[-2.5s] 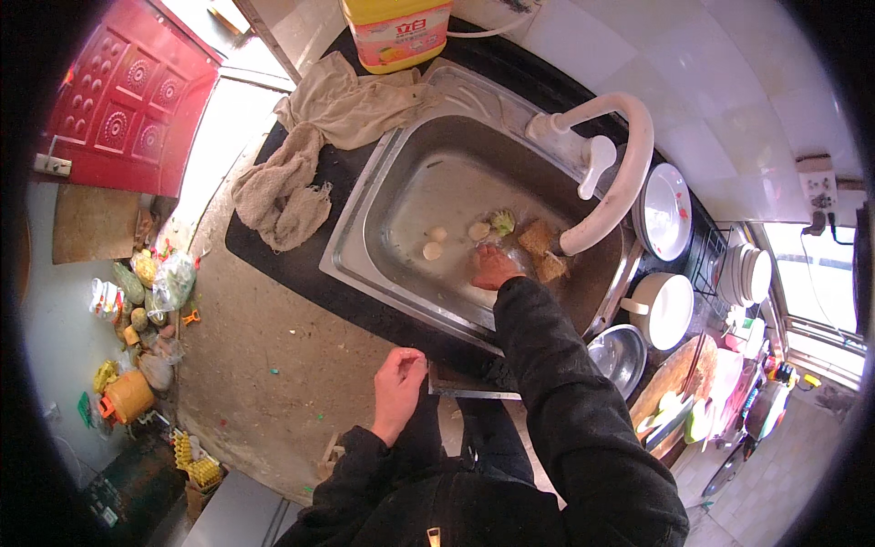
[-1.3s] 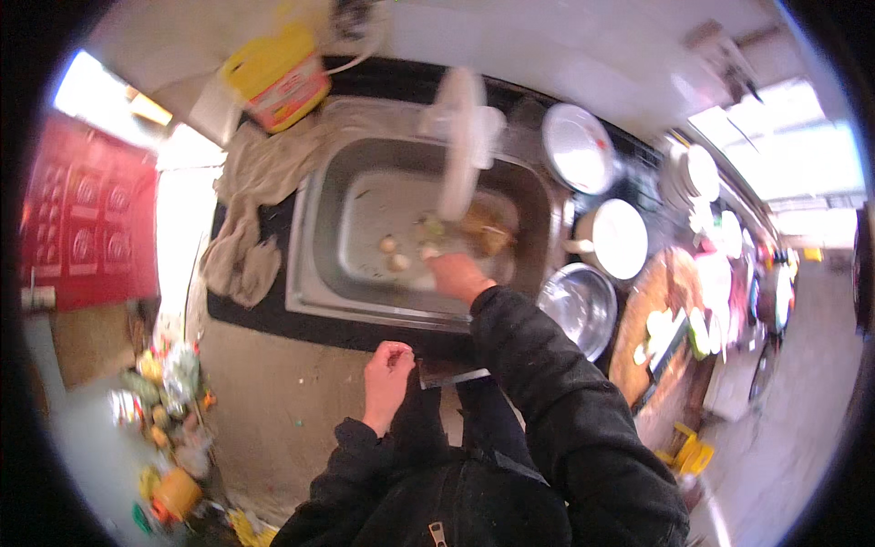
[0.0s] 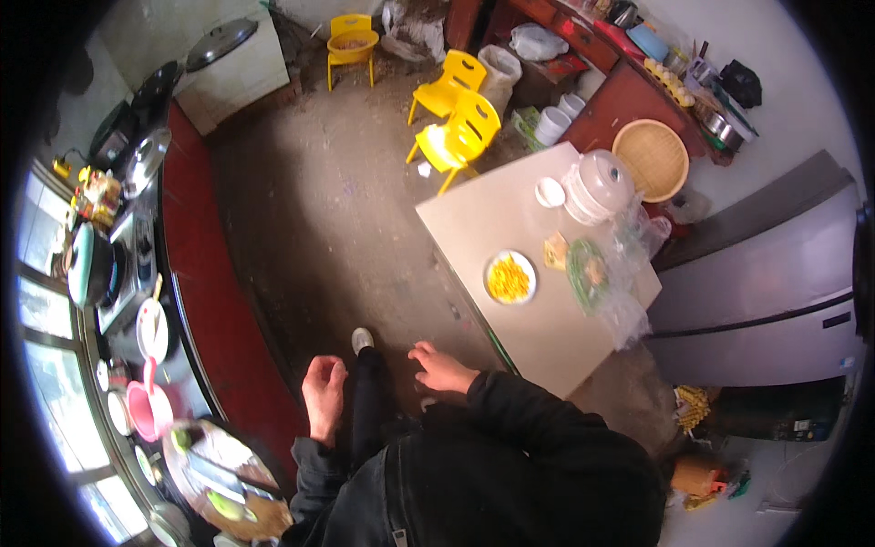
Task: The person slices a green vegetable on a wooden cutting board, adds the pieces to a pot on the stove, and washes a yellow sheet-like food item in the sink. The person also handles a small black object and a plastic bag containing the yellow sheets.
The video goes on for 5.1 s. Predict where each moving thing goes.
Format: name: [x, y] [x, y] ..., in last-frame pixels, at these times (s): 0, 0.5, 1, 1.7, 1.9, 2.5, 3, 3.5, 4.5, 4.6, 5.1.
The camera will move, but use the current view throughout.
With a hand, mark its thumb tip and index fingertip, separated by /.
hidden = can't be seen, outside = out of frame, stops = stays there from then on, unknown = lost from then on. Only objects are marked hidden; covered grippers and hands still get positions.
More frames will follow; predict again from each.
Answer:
left hand: [338, 364]/[340, 363] [302, 191]/[304, 195] [370, 102]/[369, 107] [491, 98]/[487, 101] [515, 100]/[511, 103] [610, 75]/[607, 76] [706, 96]/[708, 100] [720, 112]/[725, 113] [714, 104]/[716, 105] stops
right hand: [419, 376]/[412, 356] [378, 217]/[372, 208] [449, 130]/[453, 129] [511, 137]/[511, 140] [527, 137]/[526, 141] [617, 118]/[616, 123] [670, 109]/[674, 112] [698, 111]/[700, 114] [716, 107]/[714, 112] stops

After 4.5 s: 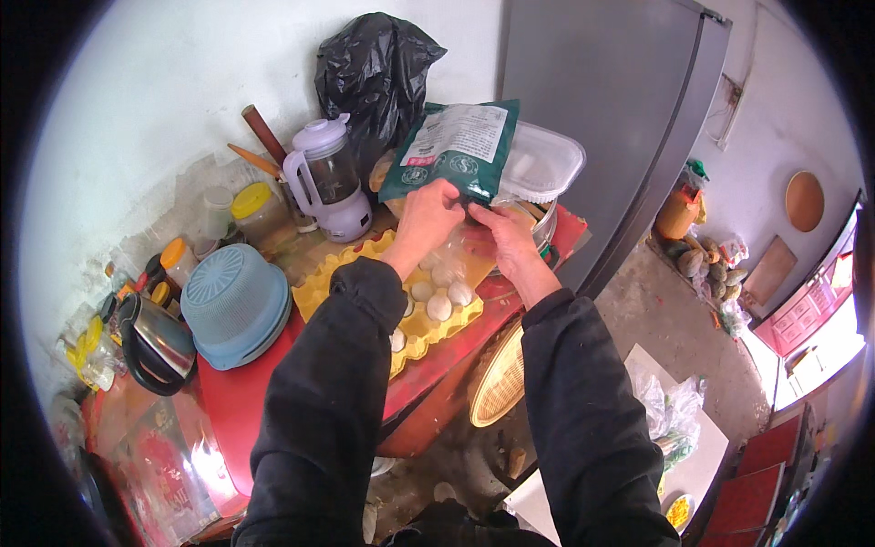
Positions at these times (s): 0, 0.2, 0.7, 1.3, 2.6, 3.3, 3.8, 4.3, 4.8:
dark green food pouch: [454, 150] [455, 150] [457, 150] [451, 155] [440, 163] stops
small black piece of dried seaweed: hidden hidden hidden hidden [488, 225] [488, 224] [485, 213] [506, 226] [511, 221]
left hand: [460, 204]/[450, 194] [458, 206]/[448, 200] [460, 211]/[452, 216] [462, 209]/[447, 211] [467, 217]/[461, 224] [455, 216]/[457, 233] [461, 211]/[459, 202] [484, 213]/[487, 205] [476, 209]/[482, 202]
right hand: [476, 207]/[474, 212] [474, 207]/[474, 210] [478, 212]/[474, 210] [473, 217]/[473, 216] [486, 210]/[486, 214] [495, 202]/[500, 210] [485, 203]/[483, 188] [509, 202]/[508, 192] [534, 200]/[531, 196]

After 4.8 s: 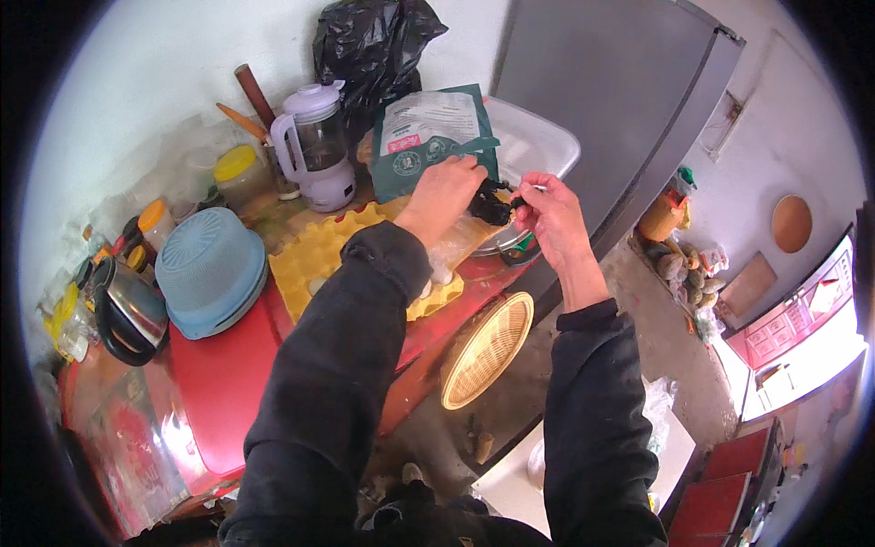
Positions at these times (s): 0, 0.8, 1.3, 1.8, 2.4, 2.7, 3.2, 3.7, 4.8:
dark green food pouch: [431, 137] [429, 136] [434, 139] [444, 144] [436, 142] [443, 143] [436, 141] [433, 136] [471, 162]
small black piece of dried seaweed: [500, 202] [489, 207] [491, 212] [511, 222] [523, 204] [518, 208] [546, 232] [524, 200] [553, 377]
left hand: [466, 187]/[472, 181] [466, 193]/[471, 186] [479, 193]/[481, 186] [501, 201]/[502, 191] [508, 198]/[506, 187] [502, 194]/[505, 187] [495, 189]/[501, 174] [472, 184]/[478, 172] [530, 360]/[529, 351]
right hand: [526, 183]/[523, 180] [484, 186]/[493, 194] [491, 191]/[490, 198] [512, 198]/[506, 206] [529, 186]/[526, 194] [509, 206]/[505, 212] [547, 234]/[542, 232] [513, 204]/[517, 197] [546, 393]/[543, 382]

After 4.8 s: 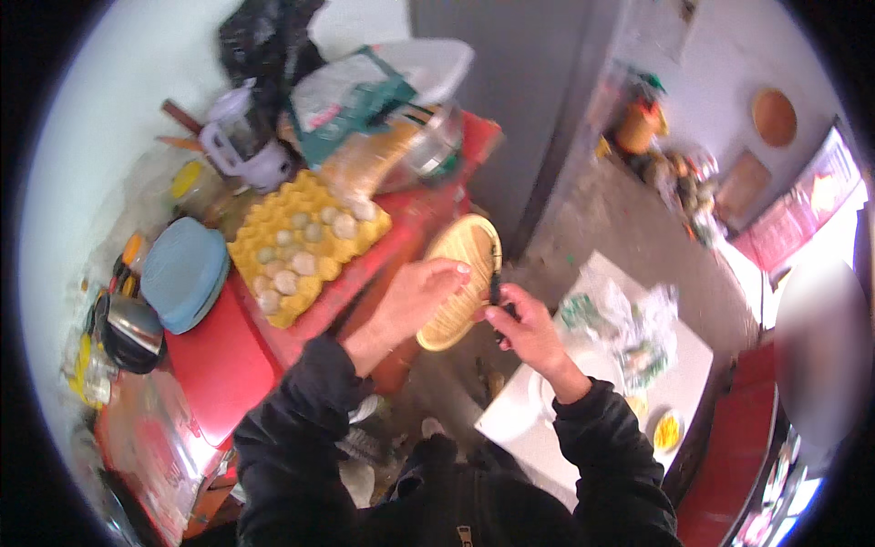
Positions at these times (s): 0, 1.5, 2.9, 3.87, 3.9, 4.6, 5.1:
small black piece of dried seaweed: [495, 290] [660, 543] outside hidden hidden hidden hidden
left hand: [458, 273]/[461, 266] [662, 543]/[661, 537] outside unknown
right hand: [489, 307]/[487, 297] outside unknown

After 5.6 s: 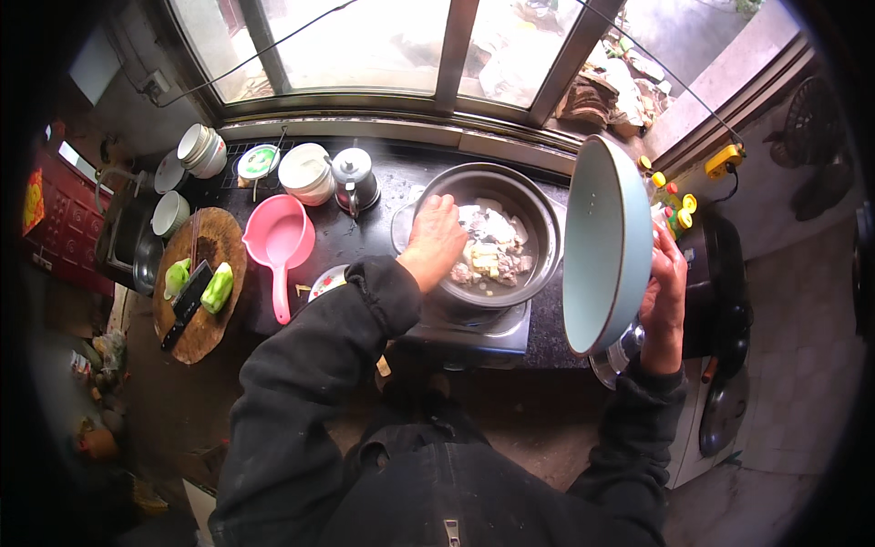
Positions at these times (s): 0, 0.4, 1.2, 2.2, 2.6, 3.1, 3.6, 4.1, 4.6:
light blue pot lid with wooden knob: [606, 246] [621, 246] [500, 228] [483, 229] stops
cleaver with black handle: [190, 297] [190, 297] [190, 297] [190, 297] [190, 297] [190, 297] [190, 297] [198, 299] [194, 331]
pair of dark red chopsticks: [194, 239] [194, 239] [194, 239] [194, 239] [194, 239] [194, 239] [194, 239] [194, 239] [213, 240]
left hand: [448, 236]/[445, 233] [453, 219]/[454, 218] [319, 331]/[313, 315] [296, 381]/[287, 366] [276, 427]/[264, 414] [222, 485]/[211, 477] [195, 436]/[200, 450] [192, 337]/[183, 328] [183, 365]/[182, 355]
right hand: [650, 249]/[635, 214] [666, 252]/[643, 218] [528, 217]/[545, 178] [553, 145]/[575, 103] unknown

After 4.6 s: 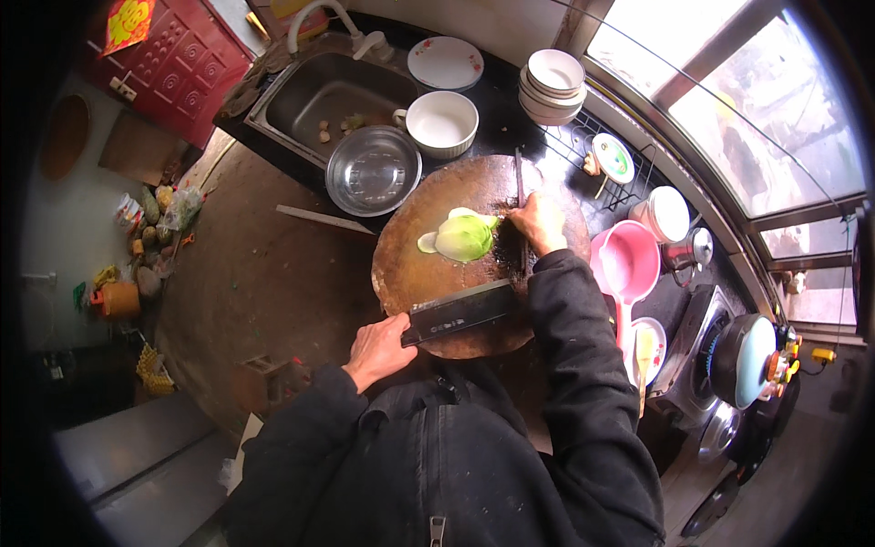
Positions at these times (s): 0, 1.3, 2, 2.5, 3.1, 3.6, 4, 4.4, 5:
cleaver with black handle: [459, 313] [415, 232] [421, 238] [457, 263] [464, 255] [462, 258] [450, 266] [457, 268] [451, 275]
green vegetable half: [465, 237] [448, 257] [446, 274] [442, 281] [447, 277] [446, 279] [444, 280] stops
left hand: [409, 344]/[404, 327] [368, 272]/[364, 263] [369, 275]/[365, 264] [400, 269]/[399, 265] [404, 262]/[403, 259] [402, 269]/[401, 263] [401, 270]/[400, 264] [409, 280]/[407, 269] [412, 281]/[410, 272]
right hand: [515, 208]/[529, 206] [428, 255]/[452, 233] [443, 290]/[456, 268] [452, 304]/[452, 284] [451, 305]/[451, 275] [448, 304]/[454, 279] [446, 298]/[458, 277] [445, 299]/[460, 282] [446, 302]/[459, 288]

